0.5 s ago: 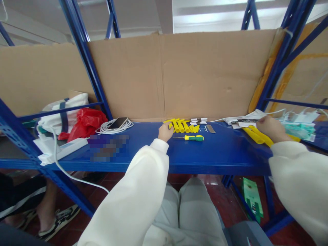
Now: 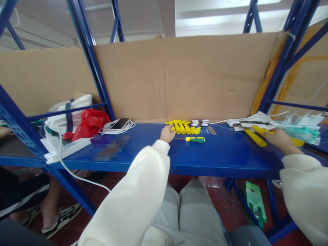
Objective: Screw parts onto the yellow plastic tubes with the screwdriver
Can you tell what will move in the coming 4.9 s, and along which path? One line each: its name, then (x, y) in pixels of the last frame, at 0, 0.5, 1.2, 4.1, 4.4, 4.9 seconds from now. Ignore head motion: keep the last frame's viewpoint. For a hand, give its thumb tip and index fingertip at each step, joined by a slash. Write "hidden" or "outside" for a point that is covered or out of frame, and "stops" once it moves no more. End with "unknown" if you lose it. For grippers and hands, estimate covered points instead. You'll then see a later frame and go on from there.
yellow T-shaped plastic scraper handle: (264, 133) (217, 109) (184, 127) (164, 128) (167, 132) (169, 133)
black and white card sleeve: (251, 125) (214, 100) (178, 120) (187, 124) (199, 120) (199, 120)
left hand: (172, 130)/(174, 124) (174, 128)/(174, 122) (172, 124)/(174, 125) (162, 123)/(159, 120) (165, 126)/(162, 121) (169, 126)/(166, 122)
right hand: (262, 133)/(260, 132) (218, 112)/(222, 108) (186, 129)/(187, 124) (193, 118)/(197, 121) (205, 116)/(207, 115) (204, 116)/(210, 113)

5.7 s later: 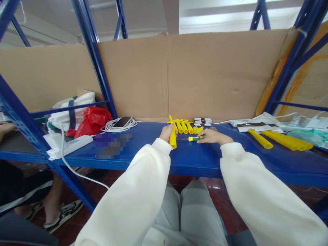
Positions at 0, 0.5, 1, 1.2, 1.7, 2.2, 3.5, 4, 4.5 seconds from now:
yellow T-shaped plastic scraper handle: (173, 136) (175, 136) (176, 133) (175, 136) (175, 142) (174, 145) stops
green and yellow screwdriver: (194, 139) (197, 129) (198, 129) (199, 128) (199, 130) stops
left hand: (175, 121)/(176, 125) (175, 123)/(178, 125) (173, 123)/(176, 124) (176, 125)/(178, 124) (181, 131)/(180, 132) stops
right hand: (196, 143)/(197, 139) (199, 132)/(198, 128) (199, 131)/(199, 128) (199, 131)/(199, 128) (200, 132)/(199, 129) (200, 133)/(198, 130) (202, 133)/(200, 130) stops

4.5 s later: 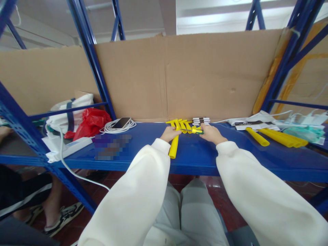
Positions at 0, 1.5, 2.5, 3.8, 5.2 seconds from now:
left hand: (180, 134)/(180, 133) (184, 125)/(181, 129) (179, 125)/(180, 130) (179, 123)/(179, 129) (179, 125)/(179, 131)

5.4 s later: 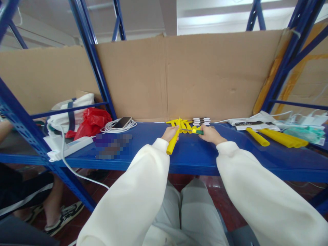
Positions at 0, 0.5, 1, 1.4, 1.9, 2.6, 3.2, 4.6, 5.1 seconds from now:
yellow T-shaped plastic scraper handle: (173, 141) (173, 141) (173, 141) (173, 140) (172, 137) (174, 137) (197, 132) (173, 136) (173, 137)
left hand: (178, 125)/(179, 131) (179, 125)/(180, 131) (178, 125)/(179, 131) (177, 124)/(179, 129) (172, 122)/(176, 126) (175, 122)/(177, 126) (199, 120)/(202, 123) (175, 126)/(177, 124) (176, 125)/(178, 123)
right hand: (200, 134)/(199, 130) (201, 134)/(199, 130) (202, 134)/(199, 131) (203, 137)/(200, 136) (182, 138)/(180, 138) (211, 126)/(209, 126) (210, 129)/(208, 129) unknown

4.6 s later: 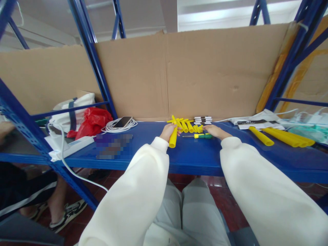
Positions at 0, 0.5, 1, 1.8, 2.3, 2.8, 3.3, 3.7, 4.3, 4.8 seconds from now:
green and yellow screwdriver: (201, 136) (201, 136) (200, 137) (199, 131) (200, 126) stops
left hand: (176, 125)/(178, 123) (177, 125)/(178, 123) (179, 124)/(179, 123) (178, 129)/(177, 121) (182, 128)/(180, 122) (183, 129)/(180, 121) (183, 128)/(179, 121) (182, 129)/(180, 121) stops

